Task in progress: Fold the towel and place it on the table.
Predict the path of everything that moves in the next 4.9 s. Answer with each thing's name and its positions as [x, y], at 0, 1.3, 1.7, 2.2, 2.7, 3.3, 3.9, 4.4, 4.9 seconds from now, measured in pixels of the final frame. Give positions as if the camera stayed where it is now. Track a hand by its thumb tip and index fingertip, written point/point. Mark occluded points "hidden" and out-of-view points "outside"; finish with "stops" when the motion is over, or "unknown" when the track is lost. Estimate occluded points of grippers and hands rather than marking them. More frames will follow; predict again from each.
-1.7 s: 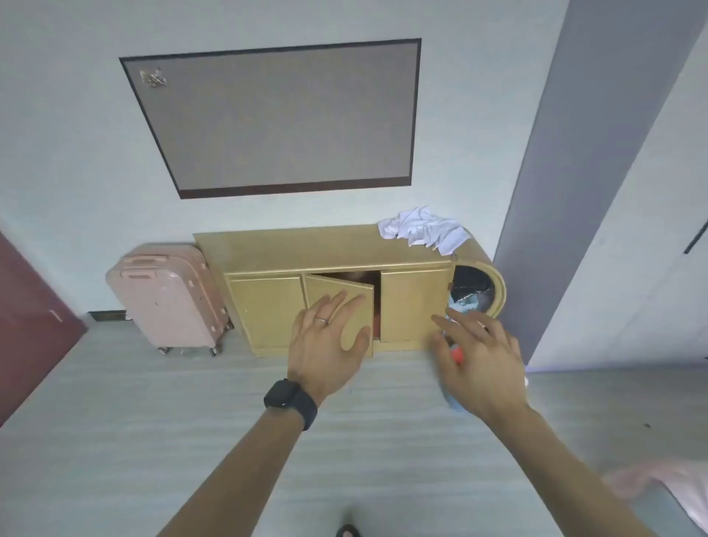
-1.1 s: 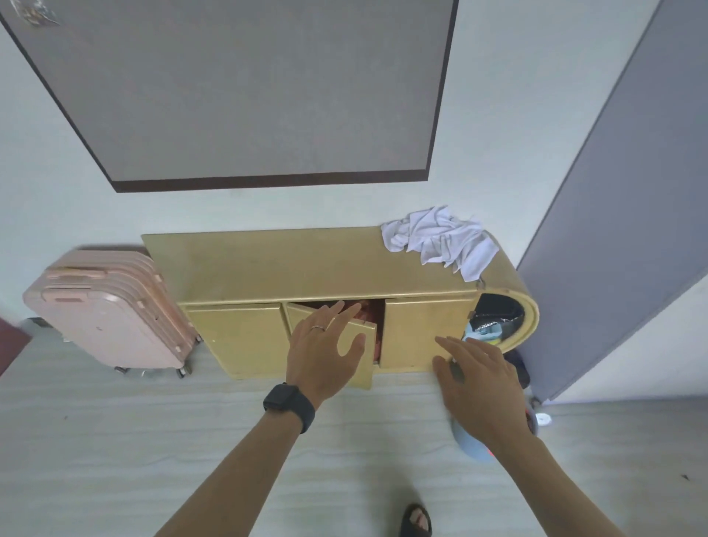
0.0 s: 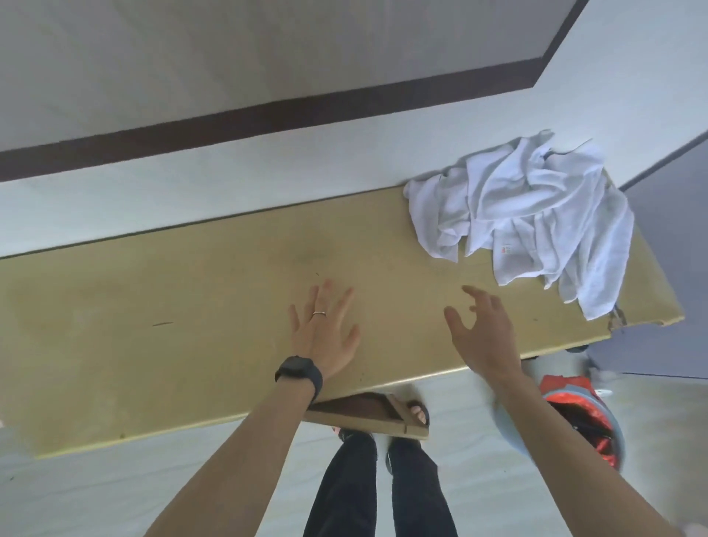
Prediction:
small white towel: hidden [381, 336] [338, 363] [336, 352] [261, 274] [265, 305] [291, 351] [297, 338] [298, 335]
left hand: [356, 323]/[351, 286] [323, 320]/[321, 310] [303, 352]/[305, 356] [235, 359]/[238, 361] [147, 248]/[163, 240] [190, 363]/[202, 361] [231, 378]/[232, 381] [230, 320]/[232, 317] [231, 318]/[232, 318]
right hand: [448, 309]/[463, 289] [419, 330]/[419, 283] [414, 325]/[411, 319] [393, 317]/[380, 317] [363, 225]/[355, 221] [356, 338]/[349, 336] [368, 365]/[367, 364] [358, 293]/[355, 293] [358, 293]/[356, 292]

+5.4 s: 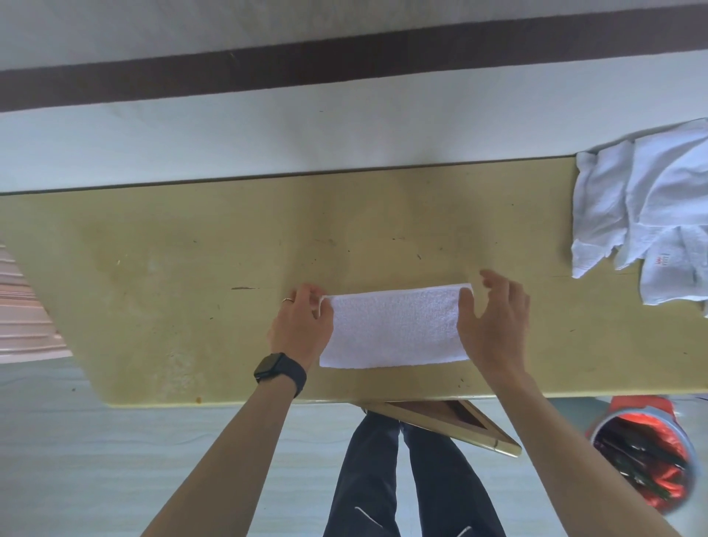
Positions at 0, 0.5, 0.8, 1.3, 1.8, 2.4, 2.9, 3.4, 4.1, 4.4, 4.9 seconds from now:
small white towel: [394, 327] [386, 279] [389, 276] [389, 321] [388, 329] [385, 294] [386, 291] [384, 288] [379, 283] [391, 289] [385, 290]
left hand: [324, 297]/[322, 294] [323, 316]/[324, 317] [352, 342]/[344, 340] [356, 409]/[371, 390] [331, 411]/[363, 394] [354, 260]/[358, 259] [356, 249]/[361, 252] [345, 268]/[345, 273] [359, 311]/[354, 314] [369, 301]/[370, 272] [369, 303]/[361, 263]
right hand: [465, 292]/[478, 274] [402, 271]/[409, 245] [416, 322]/[410, 300] [437, 415]/[430, 392] [425, 406]/[427, 399] [419, 259]/[417, 254] [421, 258]/[417, 259] [420, 263]/[430, 249] [381, 299]/[377, 280] [420, 319]/[419, 298] [404, 308]/[415, 274]

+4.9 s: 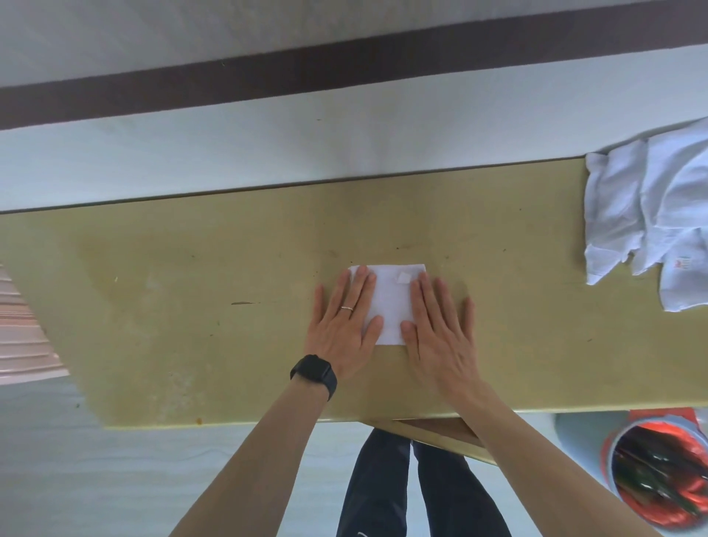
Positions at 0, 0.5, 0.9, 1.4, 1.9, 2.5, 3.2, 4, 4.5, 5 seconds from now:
small white towel: [391, 302] [391, 303] [394, 301] [377, 310] hidden hidden hidden hidden hidden hidden
left hand: [374, 316]/[365, 274] [368, 280]/[343, 277] [368, 277]/[357, 268] [297, 280]/[294, 243] unknown
right hand: [411, 321]/[421, 285] [408, 283]/[436, 277] [420, 280]/[420, 278] [470, 272]/[479, 250] unknown

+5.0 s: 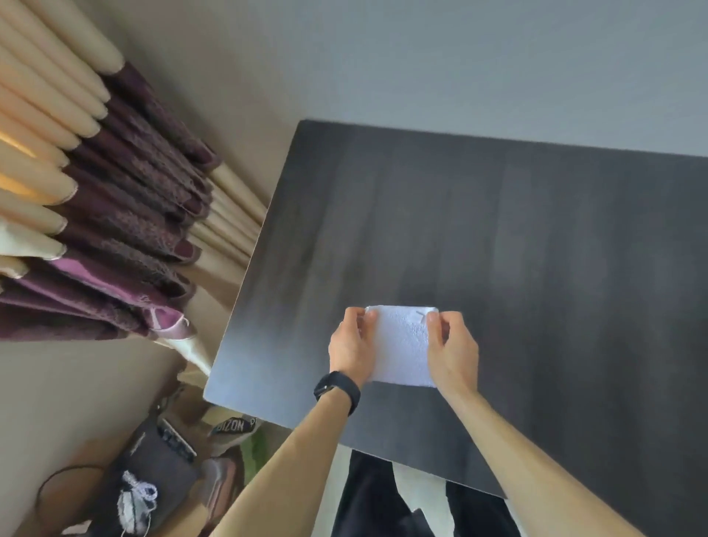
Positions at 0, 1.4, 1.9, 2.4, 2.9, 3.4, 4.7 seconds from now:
small white towel: [402, 345] [379, 316] hidden hidden hidden hidden hidden
left hand: [368, 311]/[368, 317] [370, 329]/[374, 293] outside unknown
right hand: [436, 312]/[432, 328] [422, 337]/[441, 314] unknown

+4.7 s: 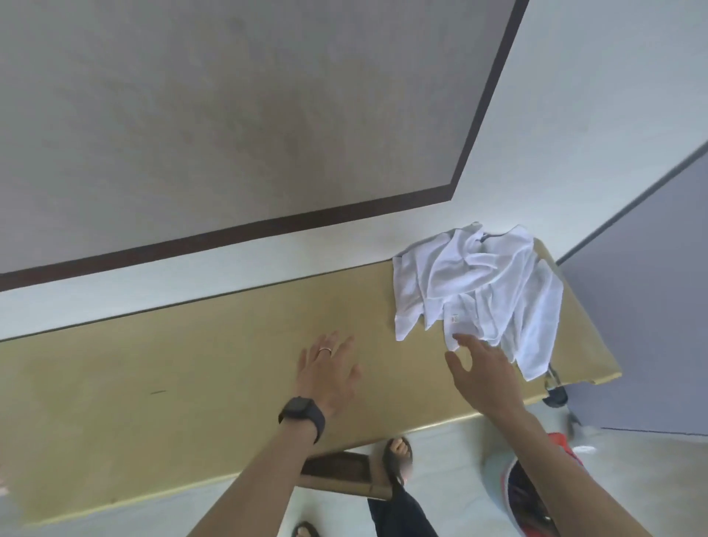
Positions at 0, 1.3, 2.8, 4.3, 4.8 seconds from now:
small white towel: [465, 266] [432, 276] [211, 313] [263, 400] [269, 395]
left hand: [358, 362]/[352, 332] [361, 293]/[358, 262] [137, 325]/[147, 331] [214, 382]/[217, 381] [219, 378]/[220, 380]
right hand: [450, 353]/[456, 336] [458, 235]/[447, 236] [291, 307]/[288, 303] [320, 361]/[318, 358] [326, 353]/[322, 351]

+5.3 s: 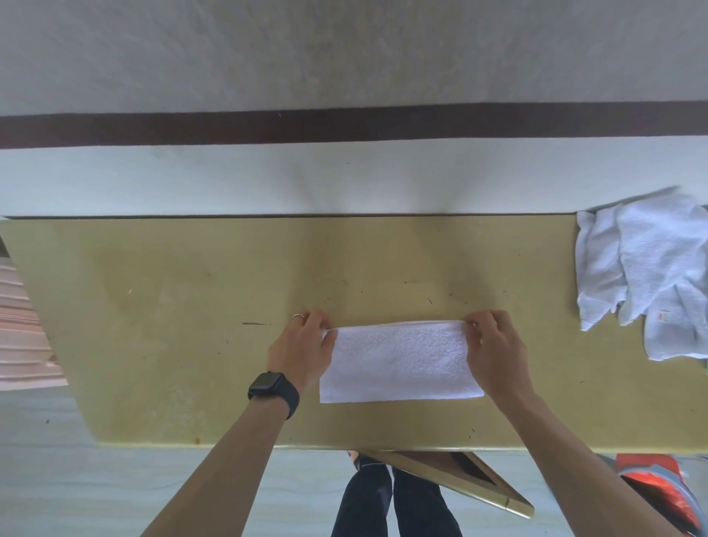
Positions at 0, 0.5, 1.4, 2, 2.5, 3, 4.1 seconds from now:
small white towel: [398, 362] [396, 349] [373, 341] [373, 363] [370, 357] [372, 331] [371, 326]
left hand: [330, 325]/[326, 325] [328, 316]/[325, 315] [329, 392]/[332, 389] [339, 457]/[349, 432] [341, 410]/[347, 400] [342, 294]/[346, 295] [345, 332]/[331, 323]
right hand: [474, 328]/[471, 326] [474, 315]/[463, 311] [382, 305]/[378, 289] [414, 446]/[407, 430] [412, 404]/[406, 397] [408, 305]/[403, 301] [400, 349]/[413, 345]

